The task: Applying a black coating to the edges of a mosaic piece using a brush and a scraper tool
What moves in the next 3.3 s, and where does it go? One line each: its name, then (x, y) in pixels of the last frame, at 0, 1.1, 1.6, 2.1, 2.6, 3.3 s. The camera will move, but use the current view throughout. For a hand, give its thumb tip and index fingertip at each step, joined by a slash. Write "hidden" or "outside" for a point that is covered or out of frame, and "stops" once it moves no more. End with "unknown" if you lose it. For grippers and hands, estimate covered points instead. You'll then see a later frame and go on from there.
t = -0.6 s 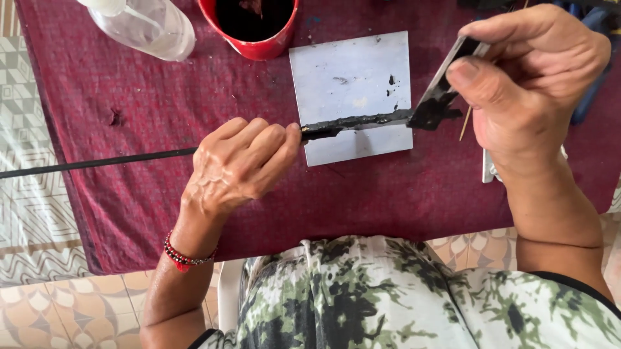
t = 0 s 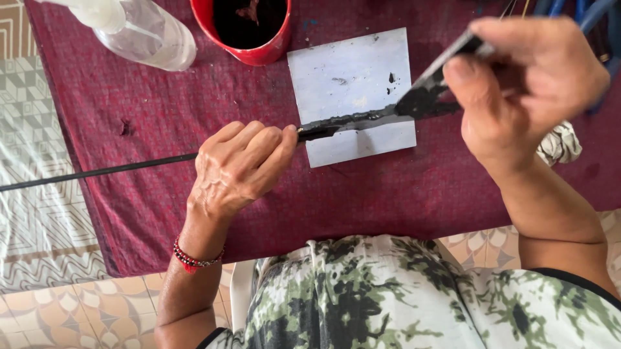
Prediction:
flat metal scraper with black paste: (435, 80) (412, 113) (435, 75) (435, 69) (421, 64) (455, 52)
left hand: (289, 126)/(289, 135) (285, 125)/(288, 135) (283, 123)/(288, 132) (282, 122)/(287, 132) (277, 118)/(286, 130) (275, 121)/(287, 131)
right hand: (455, 54)/(481, 30) (430, 139)/(433, 143) (458, 43)/(485, 41) (454, 45)/(481, 34) (448, 36)/(476, 22) (463, 18)/(485, 51)

